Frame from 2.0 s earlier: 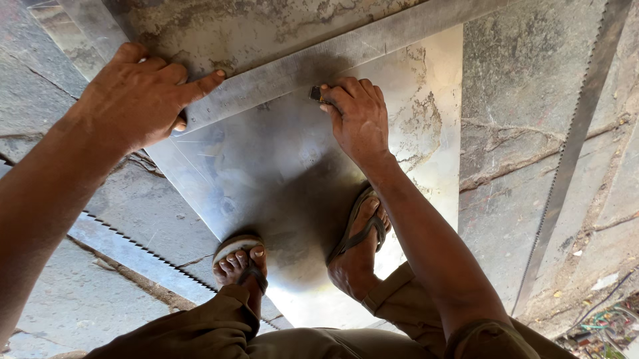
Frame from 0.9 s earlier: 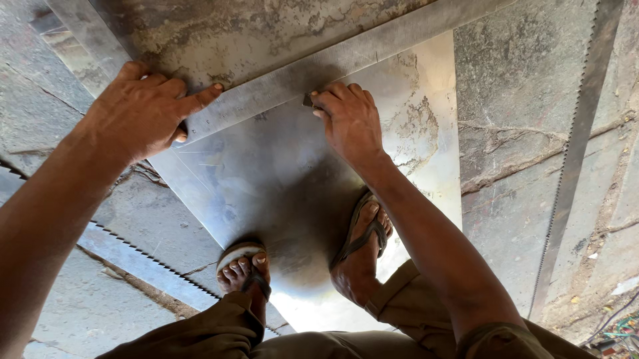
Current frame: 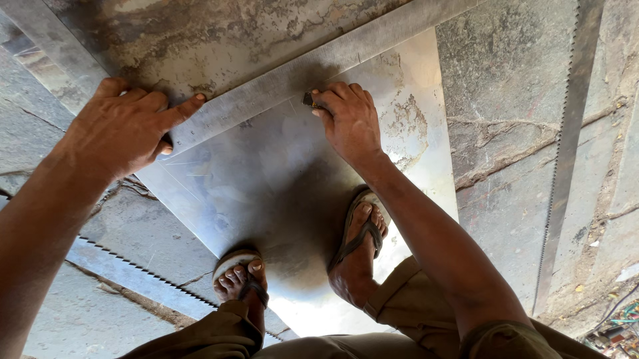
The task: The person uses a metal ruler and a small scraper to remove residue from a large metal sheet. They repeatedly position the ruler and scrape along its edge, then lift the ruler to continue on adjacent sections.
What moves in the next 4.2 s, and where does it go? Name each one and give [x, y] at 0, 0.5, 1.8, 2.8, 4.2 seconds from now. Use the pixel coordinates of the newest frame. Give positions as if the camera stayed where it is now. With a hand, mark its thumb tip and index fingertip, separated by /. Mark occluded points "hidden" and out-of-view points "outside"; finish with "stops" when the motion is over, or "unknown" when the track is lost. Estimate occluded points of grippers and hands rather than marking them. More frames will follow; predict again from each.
L-shaped steel ruler: [285, 82] [285, 80] [276, 129] [206, 209] [251, 253]
small dark scraper: [310, 99] [315, 98] [332, 96] [271, 167] [312, 218]
left hand: [168, 151]/[199, 106] [165, 151]/[197, 104] [150, 196]/[160, 157] [150, 251]/[121, 234] [201, 291]/[178, 288]
right hand: [316, 112]/[315, 96] [320, 113]/[320, 100] [337, 106]/[343, 82] [280, 190]/[278, 151] [312, 232]/[310, 212]

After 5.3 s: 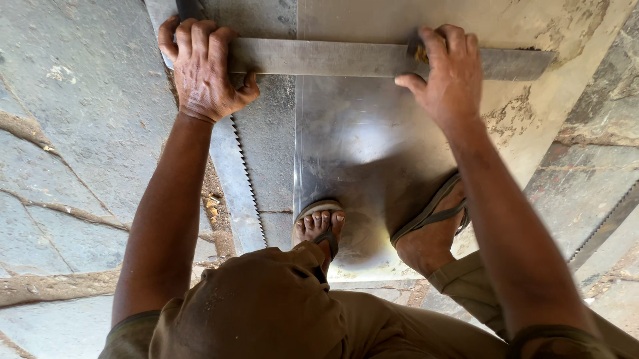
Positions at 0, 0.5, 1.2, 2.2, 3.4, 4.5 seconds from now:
L-shaped steel ruler: [339, 59] [334, 57] [335, 62] [486, 78] [457, 77] [473, 77]
small dark scraper: [418, 50] [324, 84] [323, 88] [533, 65] [518, 73] [465, 97]
left hand: [238, 78]/[227, 37] [237, 77]/[225, 38] [243, 79]/[226, 40] [351, 70]/[374, 50] [340, 55]/[370, 54] [341, 65]/[376, 52]
right hand: [399, 75]/[426, 33] [328, 98]/[331, 84] [329, 101]/[330, 90] [509, 97]/[539, 59] [496, 102]/[528, 73] [463, 110]/[474, 99]

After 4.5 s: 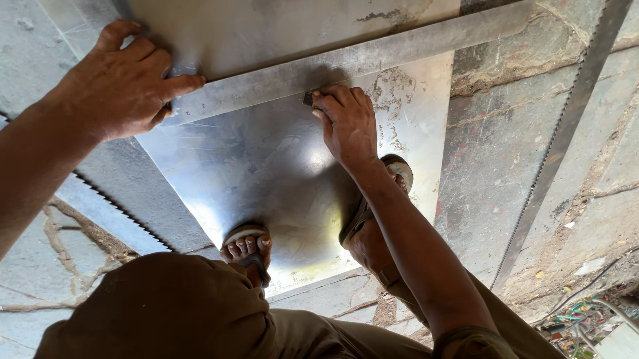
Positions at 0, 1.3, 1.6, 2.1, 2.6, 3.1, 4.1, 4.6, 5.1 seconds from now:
L-shaped steel ruler: [318, 72] [328, 70] [328, 71] [323, 70] [328, 69] [319, 74] [224, 160] [210, 139] [200, 145]
small dark scraper: [310, 99] [326, 97] [327, 96] [326, 107] [326, 95] [363, 60] [266, 140] [260, 118] [266, 127]
left hand: [160, 111]/[194, 84] [164, 112]/[198, 84] [162, 112]/[196, 82] [164, 112]/[200, 77] [164, 112]/[196, 80] [158, 107]/[192, 86] [141, 192]/[122, 180] [120, 168]/[95, 152] [100, 187]/[60, 169]
right hand: [316, 112]/[318, 99] [332, 112]/[335, 98] [332, 111]/[334, 96] [339, 129]/[342, 128] [333, 105]/[333, 92] [364, 79]/[376, 38] [265, 158]/[271, 132] [258, 137]/[269, 112] [262, 155]/[276, 121]

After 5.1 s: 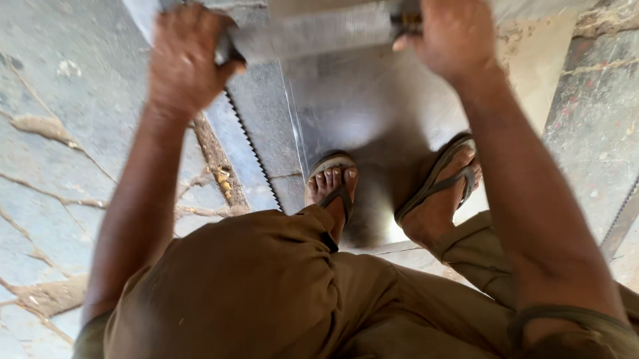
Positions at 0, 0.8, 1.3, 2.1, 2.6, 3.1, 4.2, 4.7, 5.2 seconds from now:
L-shaped steel ruler: [344, 28] [329, 72] [330, 72] [330, 72] [330, 72] [334, 72] [462, 63] [454, 68] [448, 70]
small dark scraper: [405, 21] [378, 59] [379, 60] [376, 51] [310, 99] [319, 152] [492, 50] [477, 56] [479, 52]
left hand: [244, 63]/[227, 28] [254, 101]/[237, 73] [255, 101]/[241, 74] [256, 100]/[242, 74] [255, 101]/[242, 74] [253, 101]/[239, 76] [330, 85]/[346, 65] [319, 90]/[348, 67] [319, 79]/[348, 65]
right hand: [390, 57]/[418, 13] [371, 84]/[384, 47] [372, 84]/[384, 47] [372, 77]/[380, 42] [315, 110]/[314, 97] [320, 125]/[322, 124] [478, 76]/[498, 42] [465, 86]/[483, 48] [463, 78]/[480, 44]

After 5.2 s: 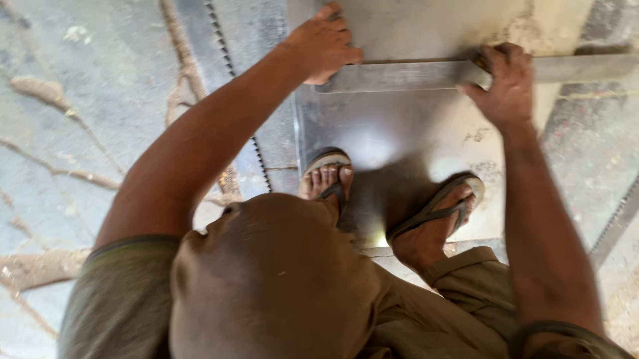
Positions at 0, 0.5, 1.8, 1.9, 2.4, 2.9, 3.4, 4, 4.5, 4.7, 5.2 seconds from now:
small dark scraper: [480, 61] [376, 98] [378, 143] [409, 102] [433, 94] [436, 92] [442, 91] [451, 94] [445, 94] [444, 124] [446, 97]
right hand: [463, 86]/[482, 53] [378, 109]/[383, 99] [388, 135]/[387, 129] [408, 119]/[409, 111] [434, 107]/[441, 96] [438, 101]/[442, 92] [443, 101]/[448, 91] [453, 105]/[459, 96] [452, 116]/[451, 108] [446, 127]/[444, 119] [448, 114]/[449, 108]

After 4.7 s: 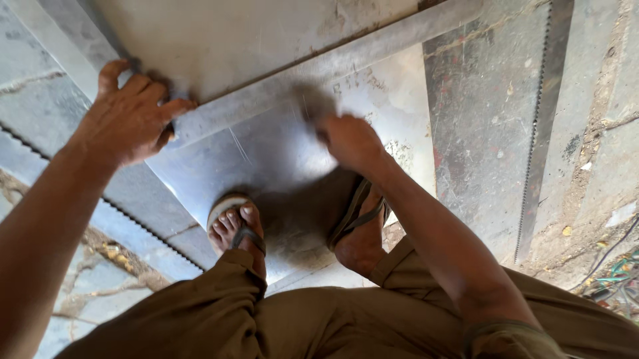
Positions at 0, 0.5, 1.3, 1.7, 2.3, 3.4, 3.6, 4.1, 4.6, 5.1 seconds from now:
L-shaped steel ruler: [305, 77] [302, 73] [302, 75] [302, 76] [303, 69] [296, 90] [275, 138] [247, 154] [234, 160] [245, 180]
small dark scraper: [319, 132] [310, 103] [316, 95] [317, 94] [320, 110] [350, 69] [313, 122] [289, 125] [290, 125] [300, 149]
left hand: [167, 136]/[192, 109] [167, 132]/[189, 106] [161, 135]/[188, 108] [161, 134]/[188, 106] [165, 132]/[189, 106] [162, 146]/[182, 116] [162, 189]/[151, 165] [168, 207]/[148, 185] [166, 205]/[144, 182] [178, 217]/[140, 201]
right hand: [322, 134]/[318, 126] [320, 119]/[318, 113] [320, 106]/[323, 96] [320, 105]/[323, 95] [330, 123]/[330, 117] [347, 82]/[352, 52] [321, 131]/[323, 108] [296, 147]/[293, 116] [299, 150]/[300, 110] [306, 173]/[310, 138]

